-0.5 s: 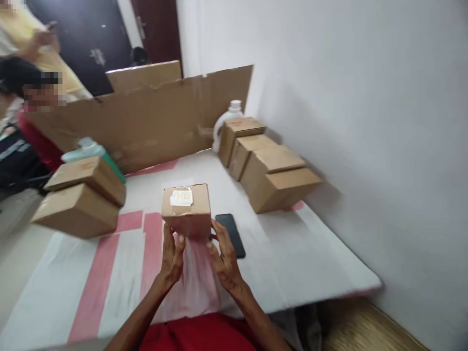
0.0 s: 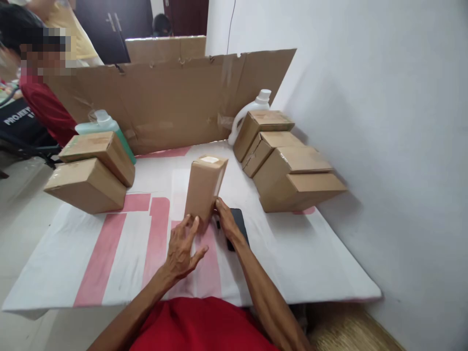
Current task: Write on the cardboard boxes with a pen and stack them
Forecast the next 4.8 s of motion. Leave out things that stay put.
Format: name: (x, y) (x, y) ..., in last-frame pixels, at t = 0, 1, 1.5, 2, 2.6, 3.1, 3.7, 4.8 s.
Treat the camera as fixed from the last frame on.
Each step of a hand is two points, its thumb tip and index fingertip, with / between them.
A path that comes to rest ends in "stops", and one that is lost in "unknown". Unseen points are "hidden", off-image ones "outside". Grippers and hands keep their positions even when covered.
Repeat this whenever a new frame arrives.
small taped cardboard box with a dark round mark: (205, 192) (199, 196) (191, 211) (189, 250) (184, 259) stops
black and white pen: hidden (220, 234) (220, 234) (220, 234) (220, 234) (233, 212) (204, 210) (215, 214)
left hand: (204, 243)/(197, 217) (194, 207)/(202, 187) (178, 183)/(181, 189) (176, 207)/(177, 215) (183, 220)/(181, 206) (189, 228)/(183, 209) (190, 227)/(184, 211) (184, 224)/(180, 210)

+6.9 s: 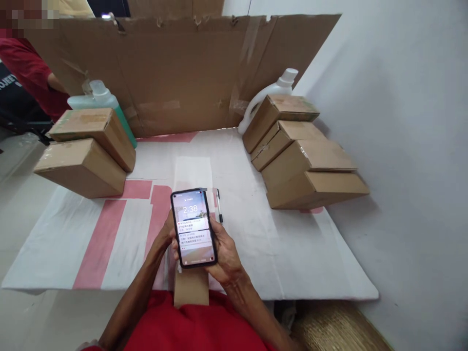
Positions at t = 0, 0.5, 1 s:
black smartphone: (194, 227) (243, 216) (236, 226)
right hand: (205, 214)/(179, 225) (254, 207)/(234, 213) (244, 221)/(242, 225)

